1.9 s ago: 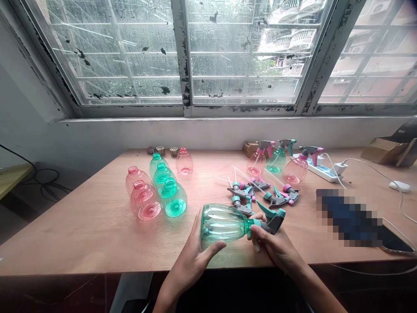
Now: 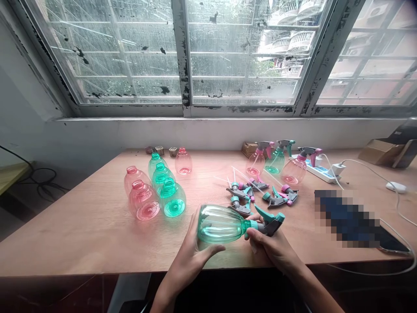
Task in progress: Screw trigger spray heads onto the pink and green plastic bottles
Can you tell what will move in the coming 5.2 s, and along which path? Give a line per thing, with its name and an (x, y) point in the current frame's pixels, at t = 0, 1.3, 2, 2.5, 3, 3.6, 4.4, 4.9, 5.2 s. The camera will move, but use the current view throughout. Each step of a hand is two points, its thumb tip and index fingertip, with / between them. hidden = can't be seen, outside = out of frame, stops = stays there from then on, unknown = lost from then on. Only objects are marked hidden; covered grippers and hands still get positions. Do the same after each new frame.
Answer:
left hand: (222, 241)/(204, 204) (221, 240)/(203, 205) (222, 242)/(202, 204) (223, 241)/(206, 205) (224, 241)/(212, 211) (223, 242)/(206, 205) stops

